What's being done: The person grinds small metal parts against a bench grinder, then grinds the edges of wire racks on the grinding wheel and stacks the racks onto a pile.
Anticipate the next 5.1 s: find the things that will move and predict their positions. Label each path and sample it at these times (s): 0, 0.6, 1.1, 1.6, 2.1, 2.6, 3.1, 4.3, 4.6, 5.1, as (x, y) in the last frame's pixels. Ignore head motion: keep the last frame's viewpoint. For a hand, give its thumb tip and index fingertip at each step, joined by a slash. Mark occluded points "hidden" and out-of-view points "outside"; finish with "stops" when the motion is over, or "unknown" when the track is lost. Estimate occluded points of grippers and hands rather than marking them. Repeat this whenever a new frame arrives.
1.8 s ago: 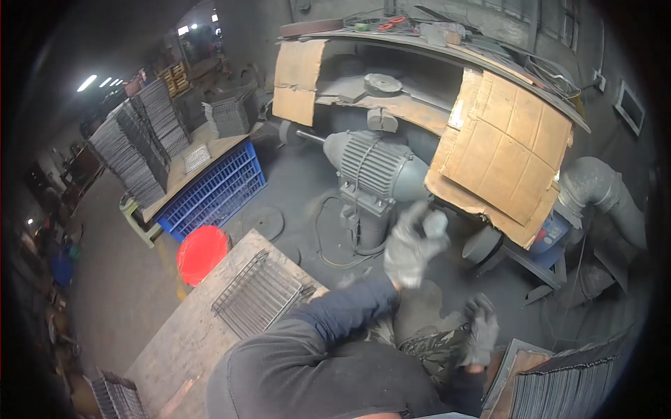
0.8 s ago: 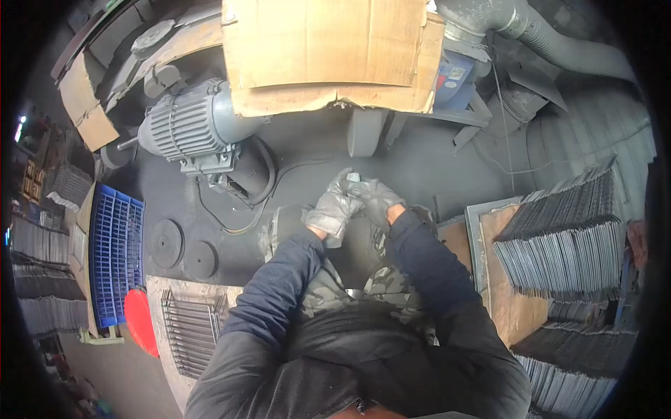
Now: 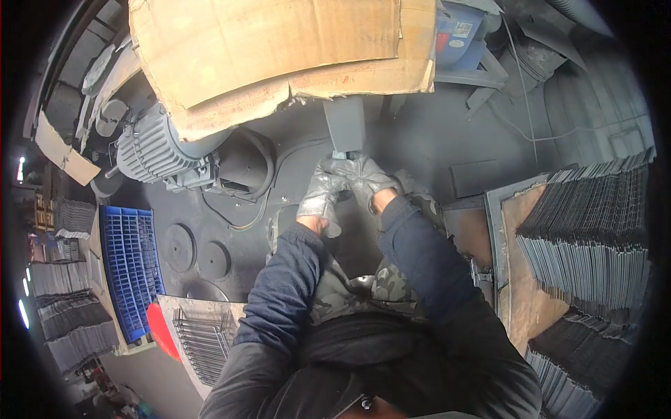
small grey-green block: (340, 156) (343, 156) (346, 155) (343, 157) (343, 157) (344, 158) (347, 157) (352, 157) (351, 157) (358, 156)
left hand: (347, 171)/(347, 163) (348, 180)/(346, 168) (353, 175)/(351, 161) (350, 172)/(349, 164) (345, 171)/(349, 163) (347, 174)/(351, 168) (356, 174)/(359, 167) (367, 169)/(364, 156) (366, 169)/(365, 160) (369, 168)/(372, 159)
right hand: (327, 170)/(328, 168) (331, 166)/(331, 167) (333, 166)/(332, 168) (330, 166)/(331, 166) (332, 168)/(333, 164) (333, 172)/(334, 167) (334, 169)/(337, 169) (339, 169)/(340, 165) (341, 169)/(344, 165) (345, 168)/(349, 163)

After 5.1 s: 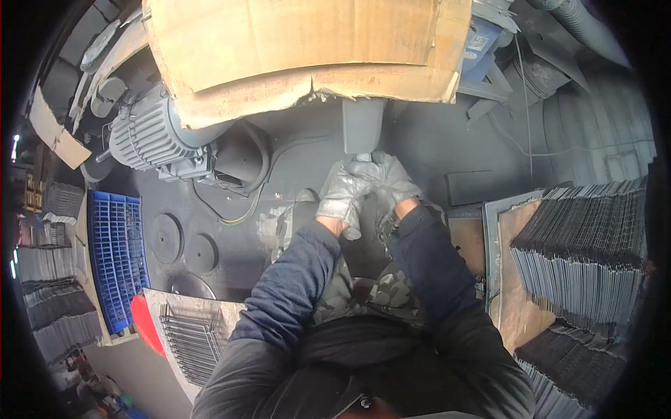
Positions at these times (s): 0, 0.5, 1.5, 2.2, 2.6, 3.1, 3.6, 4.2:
small grey-green block: (364, 158) (368, 157) (365, 160) (360, 181) (346, 167) (347, 161) (354, 159) (356, 160)
left hand: (374, 171)/(376, 162) (370, 168)/(378, 162) (369, 172)/(364, 158) (370, 204)/(369, 170) (356, 182)/(351, 169) (350, 172)/(342, 157) stops
right hand: (351, 170)/(354, 164) (354, 162)/(354, 163) (351, 167)/(350, 162) (356, 197)/(354, 195) (346, 170)/(343, 164) (345, 171)/(355, 162) (349, 160)/(349, 159) (352, 157)/(352, 156)

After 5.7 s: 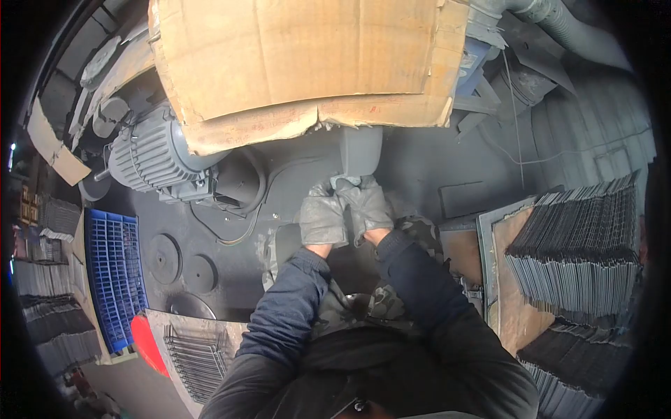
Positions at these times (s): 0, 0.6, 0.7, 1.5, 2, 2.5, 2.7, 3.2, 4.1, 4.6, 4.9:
small grey-green block: (345, 181) (340, 181) (342, 180) (348, 180) (356, 180) (362, 179) (363, 179) (353, 204) hidden hidden hidden
left hand: (341, 189)/(333, 183) (338, 187)/(331, 180) (339, 187)/(332, 181) (341, 188)/(335, 183) (349, 189)/(341, 187) (354, 192)/(348, 189) (353, 191)/(350, 187) (350, 214)/(343, 200) (155, 28)/(144, 35) (105, 221)/(85, 202) (175, 366)/(150, 355)
right hand: (339, 181)/(338, 182) (332, 183)/(334, 181) (336, 182)/(334, 182) (342, 181)/(343, 183) (353, 179)/(353, 184) (354, 178)/(355, 185) (357, 180)/(359, 186) (361, 230)/(356, 210) (362, 256)/(372, 226) (366, 262)/(372, 234) (373, 259)/(377, 234)

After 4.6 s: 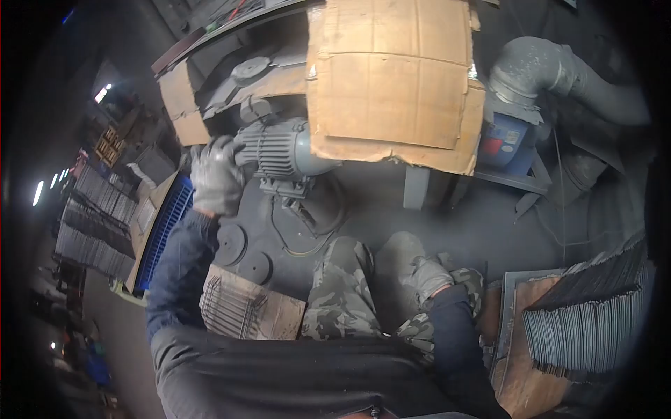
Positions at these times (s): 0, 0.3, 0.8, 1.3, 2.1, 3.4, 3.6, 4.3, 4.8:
metal wire rack: (233, 309) (233, 309) (235, 322) (226, 319) (374, 251) (382, 246) (429, 254) (407, 250) (440, 267)
left hand: (247, 160)/(241, 142) (217, 289)/(200, 274) (202, 314)/(194, 319) (185, 309)/(183, 318) (329, 245)/(317, 222) (360, 238)/(359, 239) (400, 243)/(399, 242) (372, 236)/(377, 231) (405, 242)/(415, 236)
right hand: (402, 280)/(414, 263) (409, 285)/(419, 267) (401, 284)/(412, 270) (399, 275)/(408, 256) (408, 248)/(413, 243) (410, 234)/(413, 232) (450, 238)/(451, 237) (437, 233)/(431, 233) (470, 237)/(465, 240)

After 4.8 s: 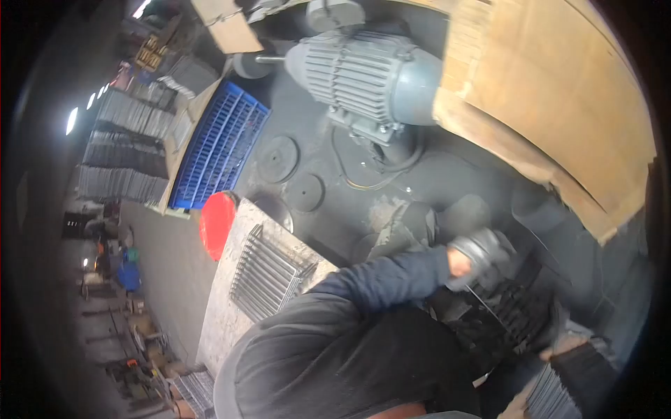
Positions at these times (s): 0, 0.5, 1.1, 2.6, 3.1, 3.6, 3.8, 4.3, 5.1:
metal wire rack: (514, 293) (434, 269) (512, 293) (490, 243) (485, 249) (472, 236) (523, 283) (529, 348) (497, 333)
left hand: (500, 267)/(510, 261) (397, 261)/(408, 255) (466, 291)/(481, 281) (468, 221)/(467, 219) (460, 226)/(468, 227) (449, 211)/(455, 206) (496, 260)/(502, 263) (507, 317)/(522, 297) (485, 294)/(492, 296)
right hand: (556, 284)/(548, 279) (523, 296)/(531, 284) (517, 334)/(526, 319) (516, 250)/(523, 243) (524, 246)/(519, 240) (516, 236)/(512, 228) (556, 289)/(555, 280) (538, 392)/(550, 370) (547, 344)/(541, 333)

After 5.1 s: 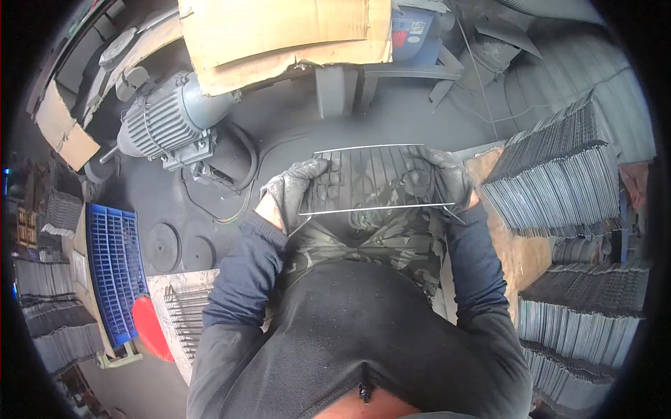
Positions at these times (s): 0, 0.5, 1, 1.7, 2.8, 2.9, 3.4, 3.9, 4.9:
metal wire rack: (372, 180) (370, 171) (376, 115) (352, 188) (325, 121) (326, 122) (365, 153) (313, 140) hidden
left hand: (323, 162)/(335, 161) (315, 160)/(321, 148) (319, 159)/(323, 147) (312, 215)/(313, 198) (301, 143)/(303, 136) (297, 139)/(302, 134) (326, 164)/(337, 158) (286, 169)/(286, 150) (165, 262)/(159, 251)
right hand: (426, 148)/(412, 149) (433, 142)/(421, 132) (459, 168)/(451, 150) (370, 148)/(375, 126) (372, 125)/(366, 120) (373, 126)/(366, 120) (414, 159)/(408, 155) (364, 149)/(354, 136) (640, 174)/(644, 161)

